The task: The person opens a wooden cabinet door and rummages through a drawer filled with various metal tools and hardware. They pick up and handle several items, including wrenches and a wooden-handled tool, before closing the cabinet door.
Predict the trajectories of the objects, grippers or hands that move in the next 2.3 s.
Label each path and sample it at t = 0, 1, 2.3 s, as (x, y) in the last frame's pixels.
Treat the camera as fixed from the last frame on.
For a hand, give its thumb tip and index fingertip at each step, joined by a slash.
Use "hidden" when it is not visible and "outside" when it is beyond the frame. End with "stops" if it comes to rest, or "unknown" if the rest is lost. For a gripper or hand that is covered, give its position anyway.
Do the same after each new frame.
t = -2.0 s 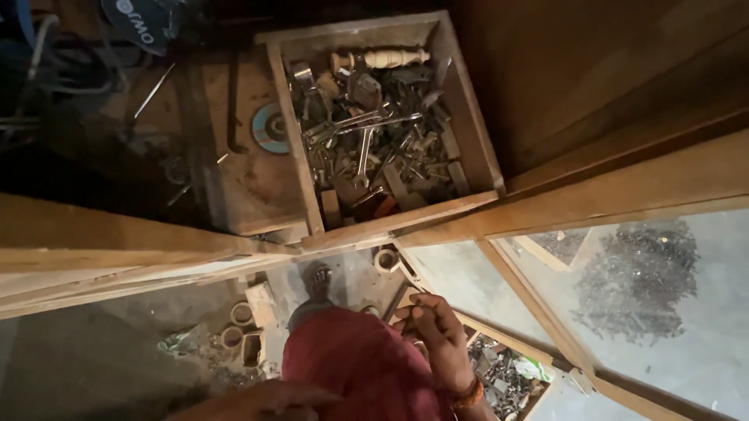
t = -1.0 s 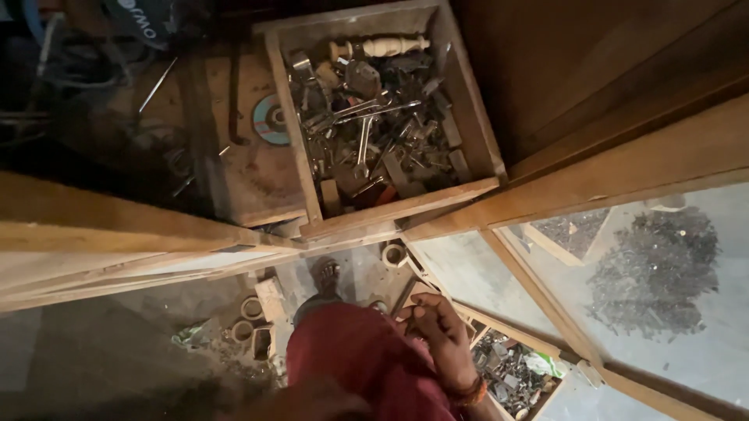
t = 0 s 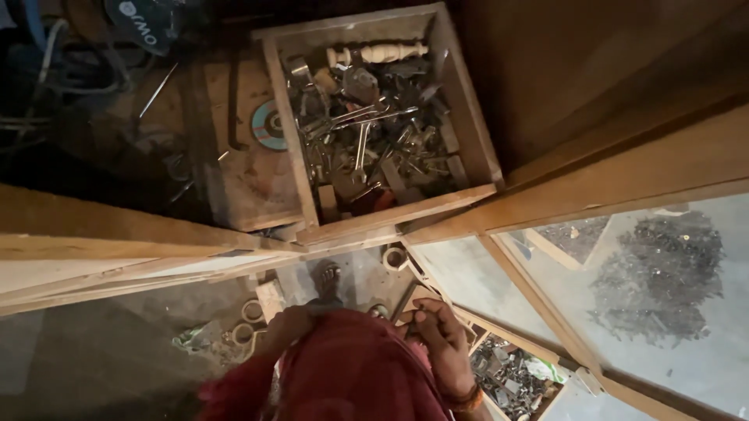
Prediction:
thin dark metal bit: (413, 309) (419, 310) (431, 314)
right hand: (422, 315)/(415, 304) (427, 314)/(420, 303) (443, 320)/(440, 309)

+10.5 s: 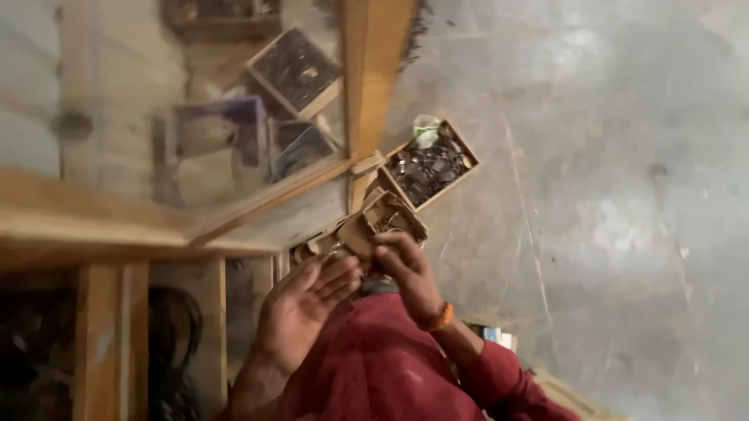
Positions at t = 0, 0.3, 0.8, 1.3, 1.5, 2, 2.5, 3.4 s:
shiny silver drill bit: hidden (335, 259) (312, 265) (313, 272) (320, 277) (327, 283) (320, 286) (211, 393)
thin dark metal bit: hidden hidden (375, 254) (366, 259) (364, 260) (362, 264) (360, 258) (302, 298)
left hand: (307, 266)/(334, 257) (314, 266)/(338, 265) (303, 272)/(322, 268) (307, 280)/(326, 274) (314, 287)/(332, 277) (329, 302)/(332, 291) (322, 304)/(322, 293) (214, 406)/(231, 385)
right hand: (379, 255)/(373, 245) (389, 257)/(381, 248) (387, 254)/(380, 245) (380, 257)/(371, 249) (377, 260)/(369, 252) (374, 262)/(366, 255) (371, 262)/(364, 253) (313, 297)/(307, 296)

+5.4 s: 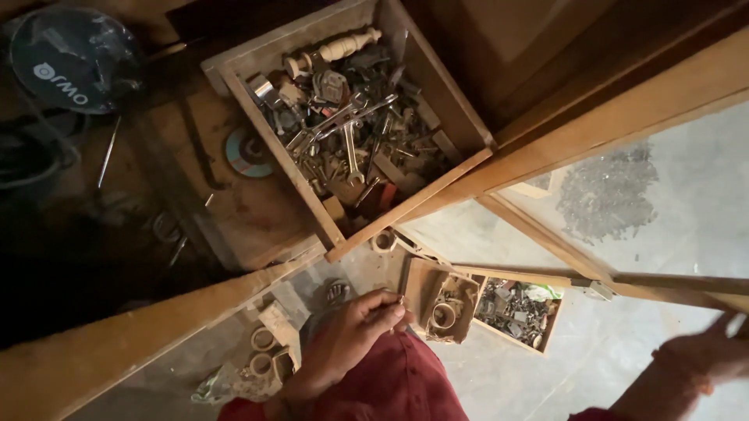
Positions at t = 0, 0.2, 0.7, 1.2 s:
wood-framed glass cabinet door: (579, 216) (585, 217) (598, 236) (585, 218)
shiny silver drill bit: (398, 309) (400, 313) (413, 329) hidden
left hand: (398, 307)/(408, 308) (400, 308)/(412, 312) (415, 335)/(423, 335) outside/(472, 419)

